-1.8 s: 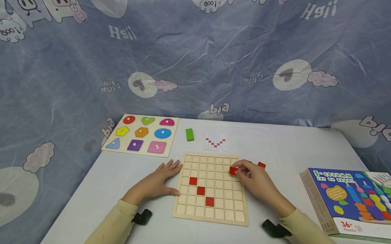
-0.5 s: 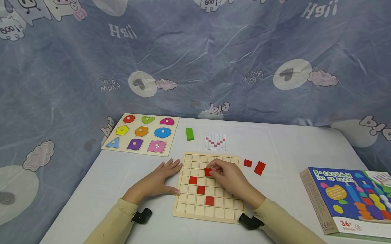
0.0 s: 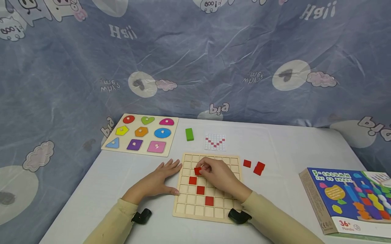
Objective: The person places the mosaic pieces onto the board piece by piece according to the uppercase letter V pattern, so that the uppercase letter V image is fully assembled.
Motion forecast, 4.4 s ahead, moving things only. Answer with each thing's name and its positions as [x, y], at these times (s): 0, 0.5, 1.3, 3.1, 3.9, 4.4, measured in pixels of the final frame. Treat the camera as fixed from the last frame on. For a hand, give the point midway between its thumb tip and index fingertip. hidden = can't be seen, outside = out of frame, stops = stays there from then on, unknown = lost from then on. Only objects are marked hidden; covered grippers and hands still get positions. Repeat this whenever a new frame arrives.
red square mosaic tile: [198, 171] [191, 172] [185, 172] stops
right hand: [203, 170] [195, 170] [190, 171] [193, 171] [203, 176] [213, 178]

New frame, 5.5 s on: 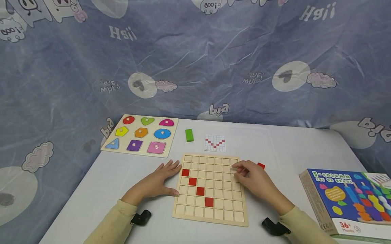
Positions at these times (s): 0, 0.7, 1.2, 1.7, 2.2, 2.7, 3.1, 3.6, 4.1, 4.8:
red square mosaic tile: hidden [247, 164] [247, 164] [248, 164] [248, 165] [247, 165] [248, 166] [246, 168] [241, 174] [232, 184]
right hand: [239, 171] [251, 164] [252, 164] [252, 165] [251, 166] [252, 164] [253, 164] [252, 168] [247, 174] [239, 184]

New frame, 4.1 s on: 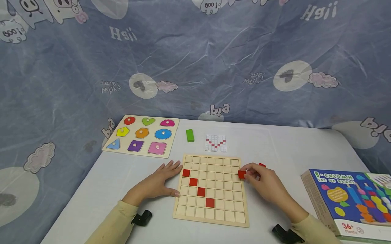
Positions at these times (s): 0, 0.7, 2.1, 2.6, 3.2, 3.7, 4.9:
red square mosaic tile: [242, 174] [233, 184] [220, 194] stops
right hand: [248, 174] [240, 185] [225, 195] [224, 195] [223, 195] [224, 194] [246, 183]

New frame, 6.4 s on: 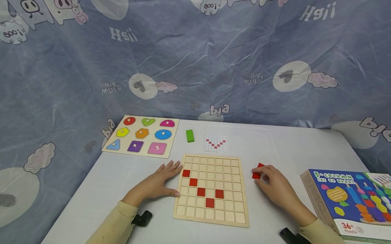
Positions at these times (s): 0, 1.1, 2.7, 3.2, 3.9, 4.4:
red square mosaic tile: [257, 175] [255, 178] [241, 182] [233, 185] [228, 185] [228, 185]
right hand: [259, 176] [258, 179] [248, 182] [240, 185] [234, 186] [233, 186]

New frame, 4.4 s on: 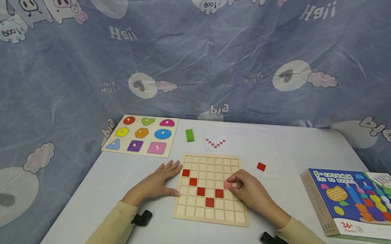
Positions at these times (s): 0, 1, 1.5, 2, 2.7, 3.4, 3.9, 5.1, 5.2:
red square mosaic tile: [261, 167] [261, 167] [261, 167] [261, 167] [261, 167] [261, 167] [256, 173] stops
right hand: [233, 186] [232, 186] [235, 183] [244, 179] [260, 169] [264, 168] [260, 173] stops

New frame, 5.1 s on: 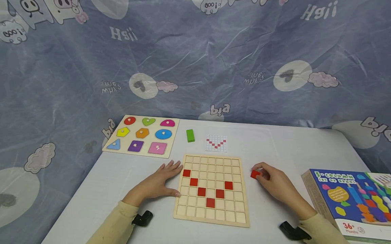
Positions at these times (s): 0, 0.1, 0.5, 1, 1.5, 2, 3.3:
red square mosaic tile: [255, 174] [255, 174] [252, 174] [246, 174] [240, 177] [237, 178] hidden
right hand: [259, 174] [259, 173] [258, 172] [252, 173] [247, 176] [244, 178] unknown

